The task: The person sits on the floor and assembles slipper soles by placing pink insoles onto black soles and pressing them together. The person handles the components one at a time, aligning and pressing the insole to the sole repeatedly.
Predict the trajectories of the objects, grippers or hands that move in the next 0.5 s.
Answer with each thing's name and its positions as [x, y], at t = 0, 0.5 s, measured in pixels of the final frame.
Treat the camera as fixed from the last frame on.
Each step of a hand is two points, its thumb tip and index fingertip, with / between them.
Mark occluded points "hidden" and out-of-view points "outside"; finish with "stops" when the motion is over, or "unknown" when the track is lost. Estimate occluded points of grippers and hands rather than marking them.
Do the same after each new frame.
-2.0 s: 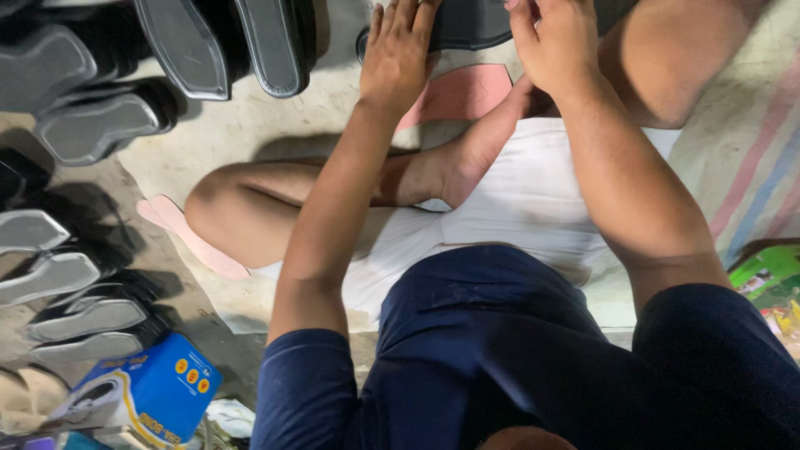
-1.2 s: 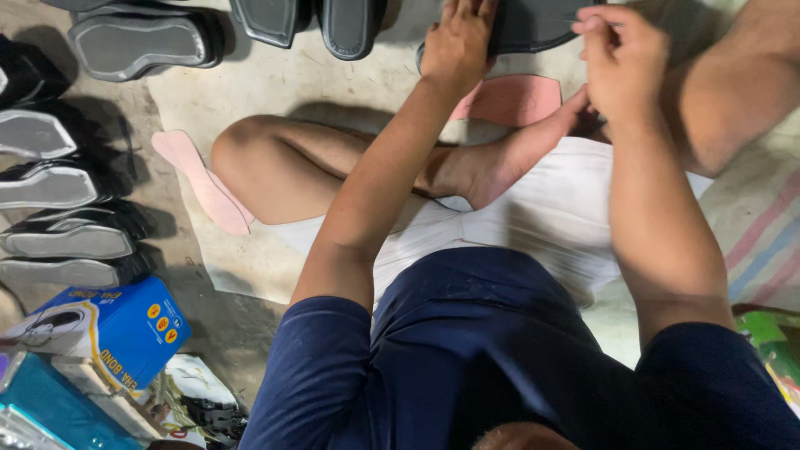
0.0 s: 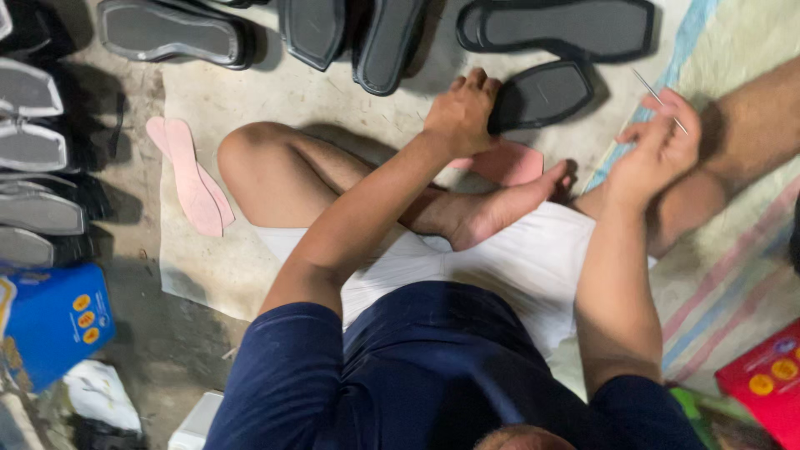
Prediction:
black slipper sole: [519, 103] outside
thin silver pen: [659, 100] [657, 79]
left hand: [492, 147]/[493, 82] outside
right hand: [667, 107]/[672, 94] [669, 90]/[666, 79]

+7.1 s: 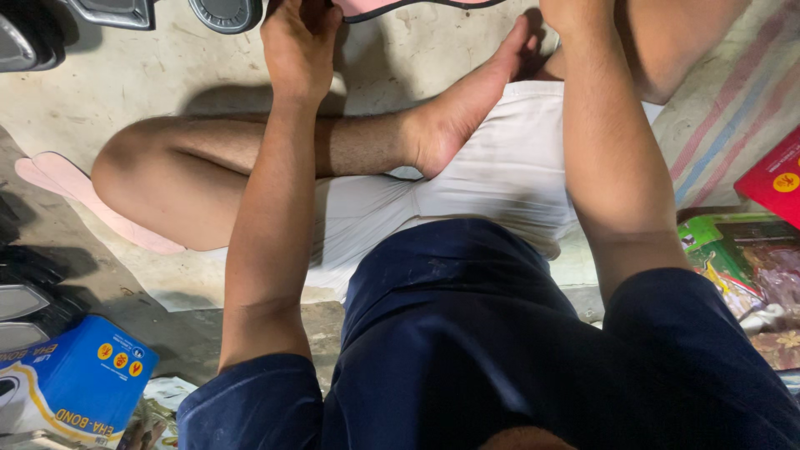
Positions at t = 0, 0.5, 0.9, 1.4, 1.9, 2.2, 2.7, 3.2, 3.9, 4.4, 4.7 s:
black slipper sole: [388, 10] [406, 6] stops
pink insole with pen marks: [381, 3] outside stops
left hand: [338, 9]/outside [441, 58]/outside [449, 65]/outside [449, 54]/outside [442, 45]/outside [452, 58]/outside stops

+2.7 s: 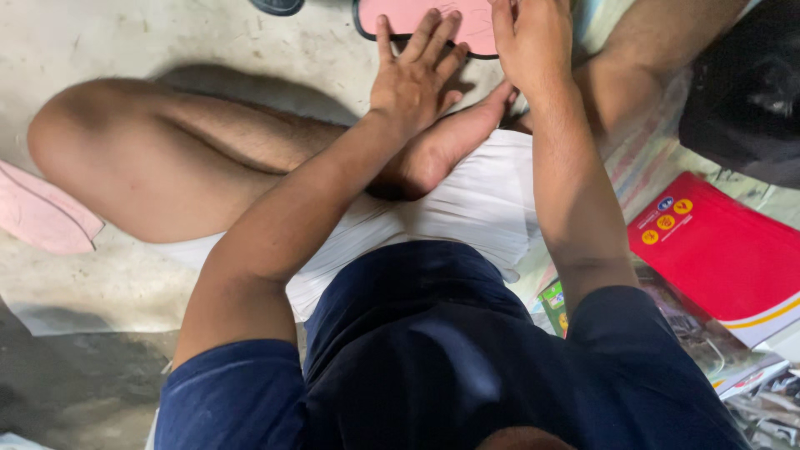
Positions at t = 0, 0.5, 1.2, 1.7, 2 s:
thin silver pen: hidden hidden [562, 50] [535, 60] [529, 62]
right hand: outside/[506, 8] [552, 25]/[554, 44] [552, 43]/[549, 51] [543, 75]/[536, 65] [534, 78]/[531, 69]

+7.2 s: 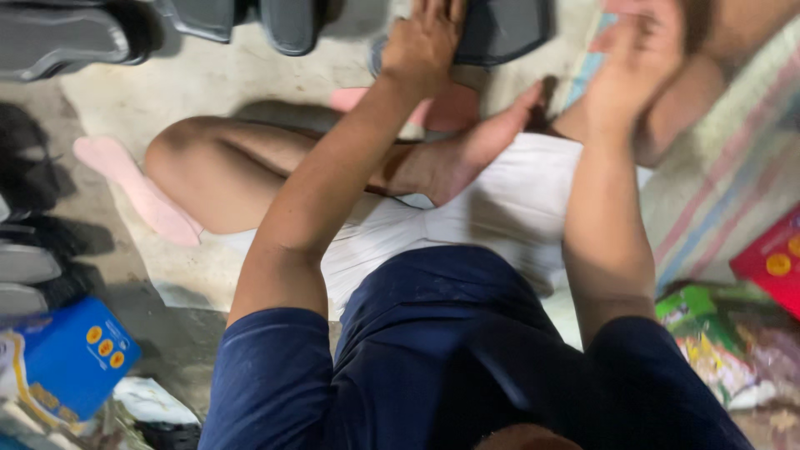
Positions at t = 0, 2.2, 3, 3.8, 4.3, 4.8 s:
black slipper sole: hidden hidden hidden [483, 9] [475, 7] [466, 5]
pink insole with pen marks: [419, 106] [419, 106] [419, 106] [429, 83] [479, 17] [498, 2]

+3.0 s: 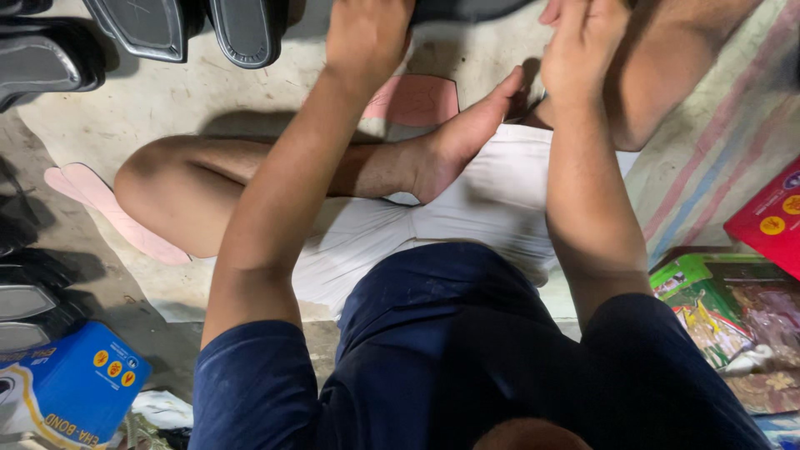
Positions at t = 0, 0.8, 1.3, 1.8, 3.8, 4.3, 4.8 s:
black slipper sole: hidden [454, 23] [446, 24] [438, 24] [388, 32] [408, 28] [408, 28]
pink insole with pen marks: [400, 100] [406, 94] [449, 27] [466, 10] [376, 41] [394, 29] [416, 15]
right hand: outside/[552, 12] outside/[577, 9] [533, 1]/[544, 7] outside unknown

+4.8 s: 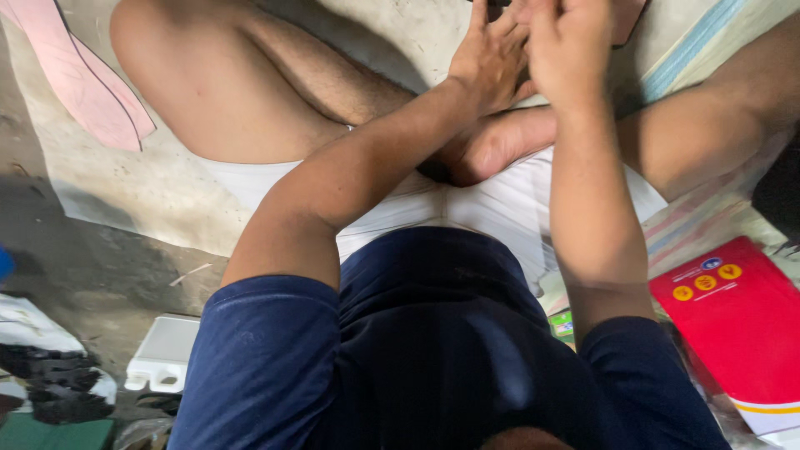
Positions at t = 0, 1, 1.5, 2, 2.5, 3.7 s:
left hand: [539, 86]/[545, 30] [552, 83]/[554, 15] [547, 87]/[580, 14] [543, 87]/[580, 22] [542, 87]/[578, 25] [537, 84]/[573, 28]

